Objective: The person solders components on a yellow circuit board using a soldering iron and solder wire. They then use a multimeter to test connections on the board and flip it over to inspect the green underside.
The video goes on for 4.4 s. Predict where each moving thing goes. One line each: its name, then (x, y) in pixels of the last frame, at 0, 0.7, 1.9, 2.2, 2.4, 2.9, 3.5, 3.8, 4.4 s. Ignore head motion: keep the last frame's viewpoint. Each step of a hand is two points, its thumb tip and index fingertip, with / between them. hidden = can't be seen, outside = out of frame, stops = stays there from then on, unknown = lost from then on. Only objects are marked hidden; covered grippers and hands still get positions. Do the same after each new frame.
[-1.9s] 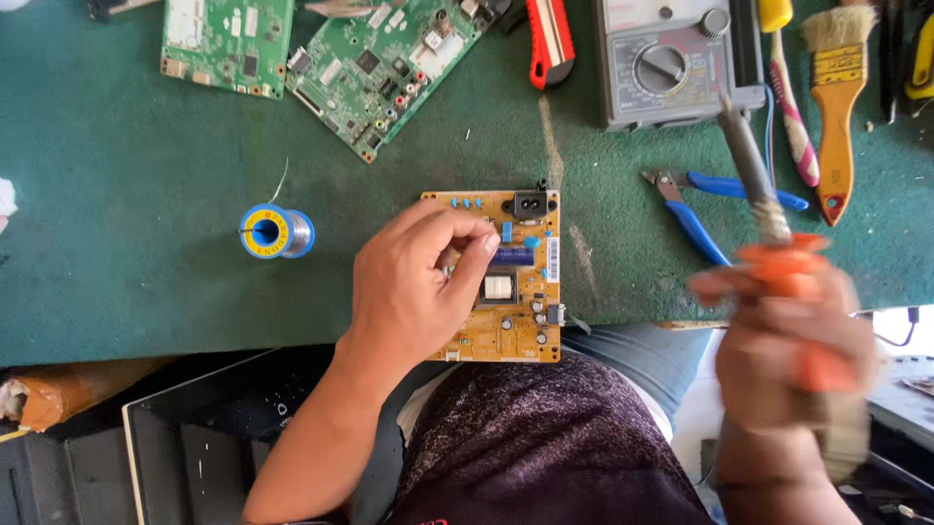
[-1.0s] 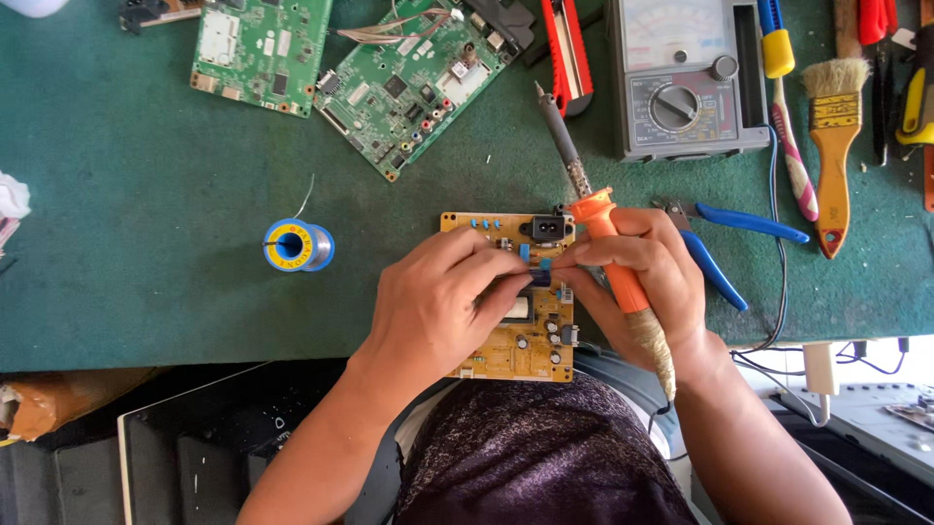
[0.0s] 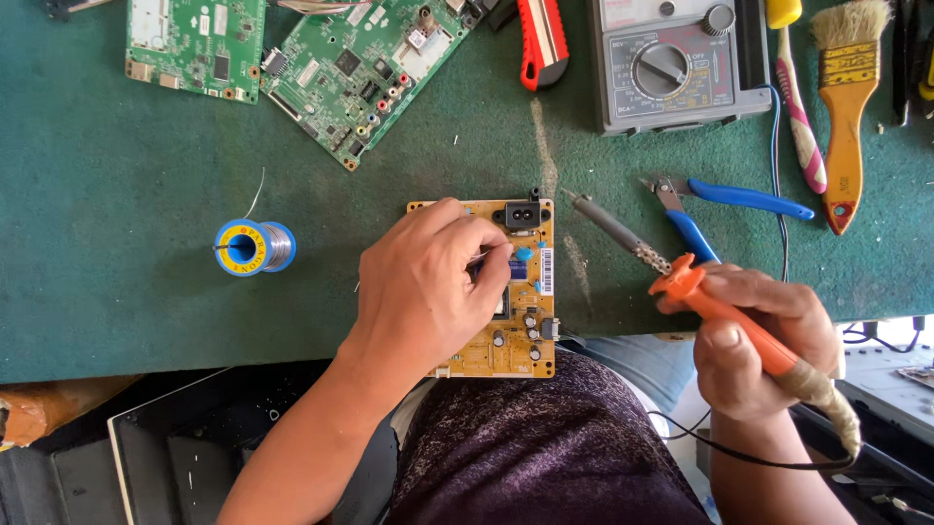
orange soldering iron: (698, 293) (697, 286) (677, 276) stops
right hand: (723, 322)/(720, 289) (717, 291)/(721, 271) (696, 274)/(699, 261) stops

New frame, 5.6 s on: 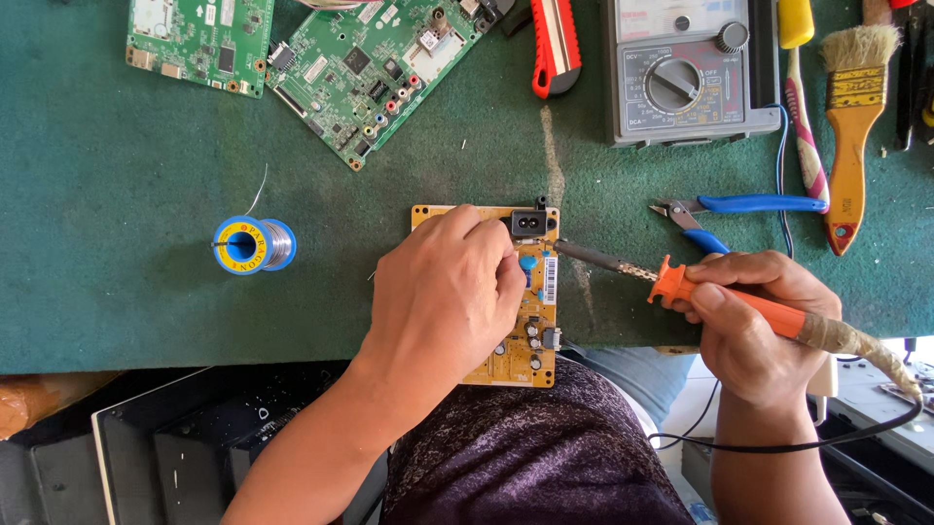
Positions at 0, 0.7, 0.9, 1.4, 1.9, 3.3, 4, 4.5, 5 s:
orange soldering iron: (686, 290) (682, 291) (682, 292) (681, 291) (685, 292) (690, 293) (791, 377) (828, 371) (779, 305)
right hand: (704, 289)/(705, 276) (700, 289)/(702, 277) (699, 289)/(703, 277) (700, 290)/(701, 278) (707, 293)/(706, 280) (716, 298)/(717, 284) (831, 383)/(827, 414) (880, 390)/(842, 377) (827, 337)/(818, 320)

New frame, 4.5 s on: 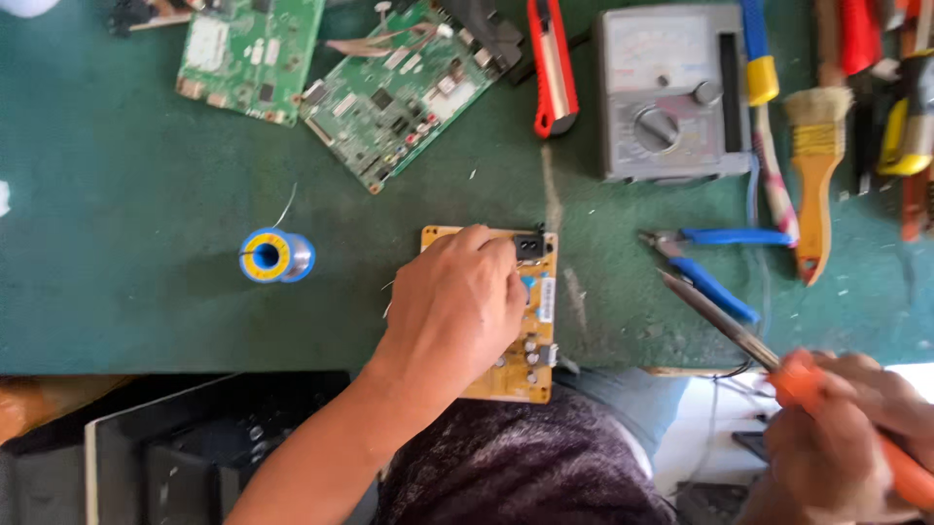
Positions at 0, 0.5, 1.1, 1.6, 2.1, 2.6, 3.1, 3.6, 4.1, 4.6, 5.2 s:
orange soldering iron: (803, 384) (759, 324) (751, 328) (750, 330) (747, 329) (748, 331) (739, 330) (706, 336) (673, 344) (682, 328) (651, 324)
left hand: (511, 272)/(497, 285) (510, 273)/(497, 286) (510, 271)/(493, 287) (509, 272)/(491, 288) (506, 272)/(498, 282) (488, 265)/(502, 260) (479, 250)/(497, 255) (477, 247)/(492, 248) stops
right hand: (849, 400)/(815, 390) (801, 353)/(794, 339) (788, 358)/(786, 347) (782, 359)/(785, 347) (780, 358)/(781, 344) (778, 356)/(780, 342) (770, 354)/(771, 341) (729, 354)/(739, 341) (692, 359)/(697, 341) (700, 344)/(706, 329) (662, 335)/(670, 319)

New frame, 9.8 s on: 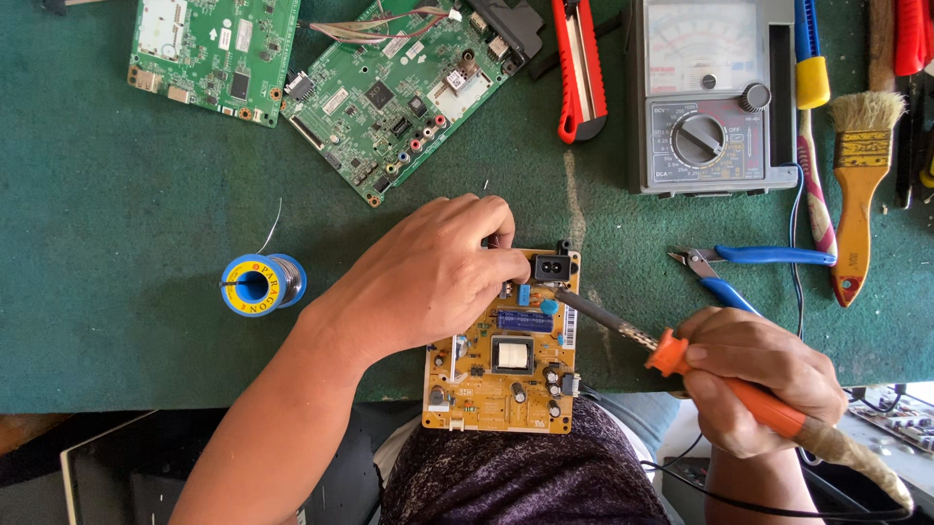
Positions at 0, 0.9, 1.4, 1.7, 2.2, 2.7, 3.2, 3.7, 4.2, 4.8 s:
orange soldering iron: (680, 360) (672, 356) (670, 355) (669, 356) (679, 357) (736, 377) (764, 382) (746, 353) stops
right hand: (696, 368)/(702, 359) (691, 368)/(693, 357) (687, 367)/(689, 357) (686, 368)/(690, 357) (697, 365)/(701, 359) (764, 400)/(762, 386) (795, 400)/(797, 391) (779, 375)/(787, 365) stops

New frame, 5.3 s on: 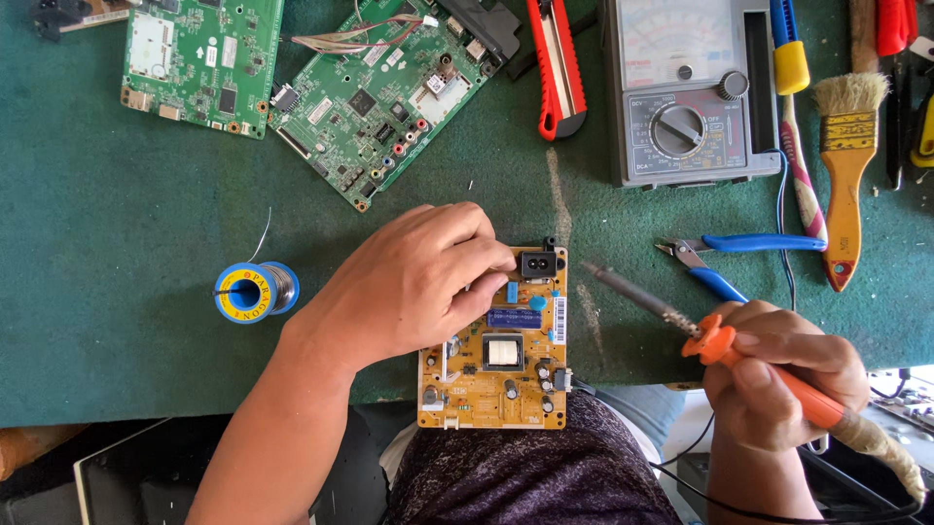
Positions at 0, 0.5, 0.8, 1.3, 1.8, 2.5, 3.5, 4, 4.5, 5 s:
orange soldering iron: (722, 347) (706, 345) (722, 345) (788, 391) (756, 369) (675, 402) (688, 356) (668, 344) stops
blue solder wire spool: (255, 290) (255, 290) (255, 290) (255, 290) (471, 368) (488, 441) (481, 277) (487, 281) stops
small green module with thin wires: hidden (486, 300) (463, 320) (421, 355) stops
left hand: (503, 273)/(502, 266) (504, 303)/(500, 299) (488, 339)/(486, 319) (291, 327)/(264, 274) (474, 407)/(492, 348) (565, 487)/(550, 464) (501, 297)/(502, 264) stops
right hand: (755, 363)/(758, 353) (735, 356)/(735, 344) (754, 361)/(752, 349) (827, 424)/(819, 406) (685, 447)/(736, 406) (608, 444)/(672, 461) (709, 367)/(710, 348) (687, 353)/(687, 336) (681, 352)/(682, 335) (678, 350)/(680, 337)

